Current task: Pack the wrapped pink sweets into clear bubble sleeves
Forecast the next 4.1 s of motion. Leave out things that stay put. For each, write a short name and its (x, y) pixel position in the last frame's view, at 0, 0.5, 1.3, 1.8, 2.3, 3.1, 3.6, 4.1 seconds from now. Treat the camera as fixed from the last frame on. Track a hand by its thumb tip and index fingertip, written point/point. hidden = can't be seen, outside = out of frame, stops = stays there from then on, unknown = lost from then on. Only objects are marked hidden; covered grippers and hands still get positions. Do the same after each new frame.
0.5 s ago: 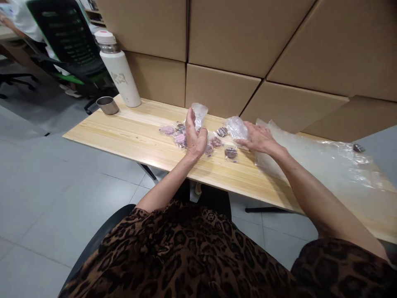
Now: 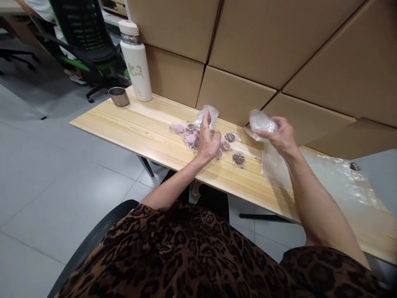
clear bubble sleeve: (262, 125) (231, 132) (262, 96) (293, 143) (315, 177) (321, 183) stops
clear bubble sleeve: (208, 115) (208, 115) (208, 115) (208, 115) (208, 115) (214, 107) (237, 132) (240, 121)
left hand: (221, 127)/(209, 107) (228, 127)/(228, 128) (220, 123)/(205, 112) (225, 131)/(210, 113) (223, 122)/(205, 103) (214, 122)/(213, 104) (228, 137)/(227, 133) (230, 135)/(228, 140)
right hand: (253, 129)/(267, 120) (226, 155)/(219, 146) (293, 82)/(288, 81) unknown

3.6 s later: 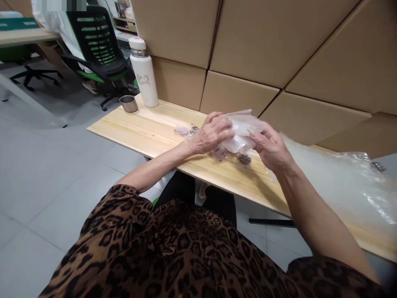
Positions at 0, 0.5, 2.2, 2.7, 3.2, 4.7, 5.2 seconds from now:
clear bubble sleeve: (239, 131) (240, 120) hidden hidden (325, 171) (320, 163) (320, 163)
pile of wrapped pink sweets: (220, 151) (220, 151) (220, 151) (220, 151) (220, 151) (240, 148) (260, 154)
left hand: (230, 136)/(229, 133) (232, 134)/(230, 139) (214, 134)/(209, 114) (203, 133)/(197, 111) (188, 130)/(176, 114) (238, 126)/(234, 121) (259, 122)/(259, 123)
right hand: (249, 131)/(246, 124) (246, 103)/(250, 107) unknown

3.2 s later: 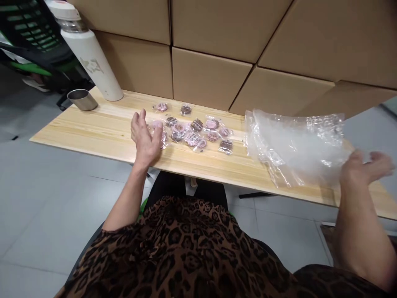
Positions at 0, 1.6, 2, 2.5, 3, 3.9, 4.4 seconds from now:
clear bubble sleeve: (298, 145) (293, 141) (293, 141) (293, 141) (293, 141) (301, 144) (246, 118)
pile of wrapped pink sweets: (192, 132) (220, 136) (240, 138) (243, 130) (240, 136) stops
left hand: (161, 124)/(144, 108) (215, 111)/(212, 107) (236, 104)/(236, 106) (227, 96)/(232, 104) (231, 92)/(231, 107) (286, 131)/(271, 144) (218, 125)/(228, 116)
right hand: (348, 141)/(367, 128) (230, 135)/(225, 127) (227, 144)/(226, 134) (217, 157)/(212, 155) (257, 141)/(265, 125) (300, 164)/(284, 164) (263, 168)/(268, 149)

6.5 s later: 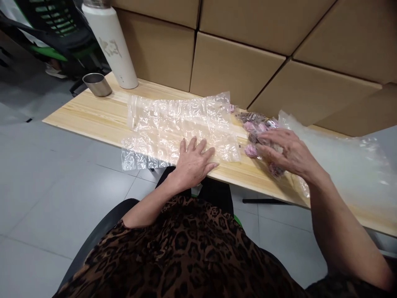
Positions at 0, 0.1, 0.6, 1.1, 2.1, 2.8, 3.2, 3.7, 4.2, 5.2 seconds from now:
clear bubble sleeve: (180, 131) (178, 132) (177, 132) (188, 130) (192, 131) stops
pile of wrapped pink sweets: (264, 139) (265, 142) (264, 145) (267, 136) (277, 141) stops
small bunch of wrapped pink sweets: hidden hidden hidden (250, 151) (239, 140) (219, 138) (221, 138) (228, 142) (229, 145) (241, 145)
left hand: (216, 164)/(214, 150) (215, 164)/(212, 150) (213, 165)/(211, 151) (221, 165)/(220, 152) (251, 144)/(244, 127) (228, 133)/(225, 135) (226, 133)/(223, 138) (232, 138)/(231, 141) (233, 143)/(235, 137) (239, 167)/(233, 156)
right hand: (260, 147)/(254, 141) (253, 127)/(249, 121) (235, 121)/(230, 118) (247, 154)/(242, 146) (253, 132)/(240, 135) (245, 129)/(241, 131) (263, 127)/(270, 121) (229, 144)/(237, 144) (232, 149)/(229, 151) (238, 146)/(245, 149)

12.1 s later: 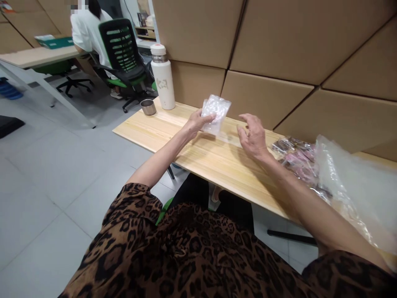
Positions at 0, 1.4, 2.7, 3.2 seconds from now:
clear bubble sleeve: hidden hidden (305, 158) (239, 168)
clear bubble sleeve: (215, 114) (200, 111) (202, 109) (202, 109)
left hand: (220, 114)/(213, 114) (199, 110)/(201, 107) (288, 164)/(285, 159) (203, 149)/(199, 141)
right hand: (238, 127)/(236, 117) (213, 128)/(208, 123) (278, 169)/(269, 171) (301, 142)/(300, 141)

